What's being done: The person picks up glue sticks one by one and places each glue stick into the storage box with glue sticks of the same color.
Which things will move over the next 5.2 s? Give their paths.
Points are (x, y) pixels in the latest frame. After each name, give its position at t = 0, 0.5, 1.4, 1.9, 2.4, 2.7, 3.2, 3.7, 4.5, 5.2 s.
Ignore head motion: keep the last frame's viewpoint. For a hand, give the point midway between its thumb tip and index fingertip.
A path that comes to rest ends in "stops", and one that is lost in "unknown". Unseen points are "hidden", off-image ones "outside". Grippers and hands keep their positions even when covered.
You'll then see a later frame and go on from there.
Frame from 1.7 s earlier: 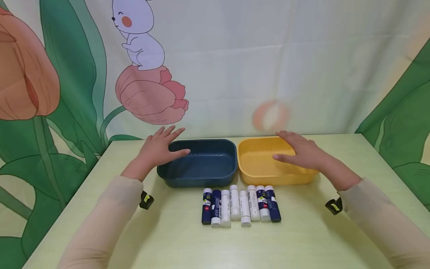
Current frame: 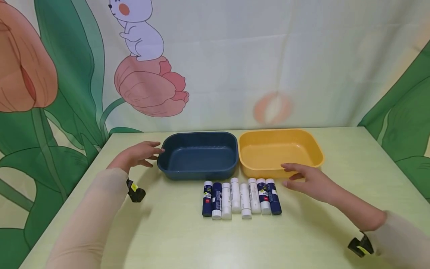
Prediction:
navy glue stick with navy cap: (273, 197) (273, 197) (274, 197) (278, 198) (278, 197) (284, 193) (291, 171) (283, 142) (259, 122) (252, 141)
right hand: (269, 171) (265, 180) (261, 183) (262, 183) (263, 182) (269, 177) (274, 157) (268, 133) (247, 117) (239, 138)

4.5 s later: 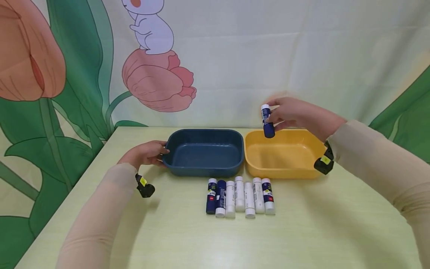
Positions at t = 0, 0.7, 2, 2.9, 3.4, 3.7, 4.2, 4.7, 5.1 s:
navy glue stick with navy cap: (267, 121) (258, 141) (252, 154) stops
right hand: (255, 116) (245, 136) (241, 152) (268, 141) (263, 175) (260, 181) stops

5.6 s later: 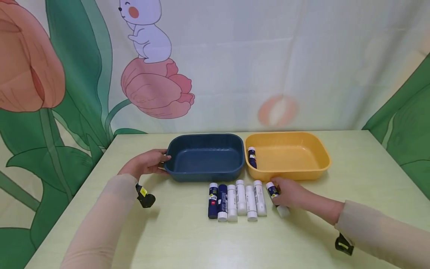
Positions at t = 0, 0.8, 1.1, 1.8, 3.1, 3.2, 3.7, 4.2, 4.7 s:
navy glue stick with white cap: (277, 200) (282, 188) (284, 170) (285, 140) (266, 115) (265, 118) (263, 138) (263, 154) (261, 157)
right hand: (261, 186) (266, 174) (269, 158) (269, 132) (252, 113) (251, 116) (250, 134) (249, 150) (248, 155)

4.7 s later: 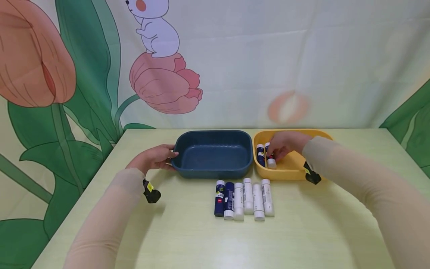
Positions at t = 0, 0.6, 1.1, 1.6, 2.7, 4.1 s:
white glue stick: (268, 197) (268, 197) (268, 197) (268, 197) (268, 197) (278, 200)
right hand: (256, 153) (256, 153) (261, 141) (272, 134) (255, 180) (260, 183)

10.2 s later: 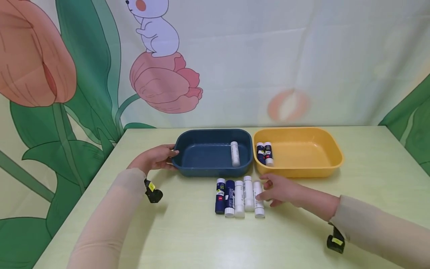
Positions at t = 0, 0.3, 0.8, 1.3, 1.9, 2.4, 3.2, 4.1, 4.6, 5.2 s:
white glue stick: (259, 200) (259, 199) (263, 199) (269, 175) (257, 130) (239, 112) (232, 137) (240, 155) (238, 158) (234, 153)
right hand: (249, 183) (247, 184) (250, 184) (254, 162) (243, 121) (227, 108) (221, 132) (229, 149) (229, 152) (228, 128)

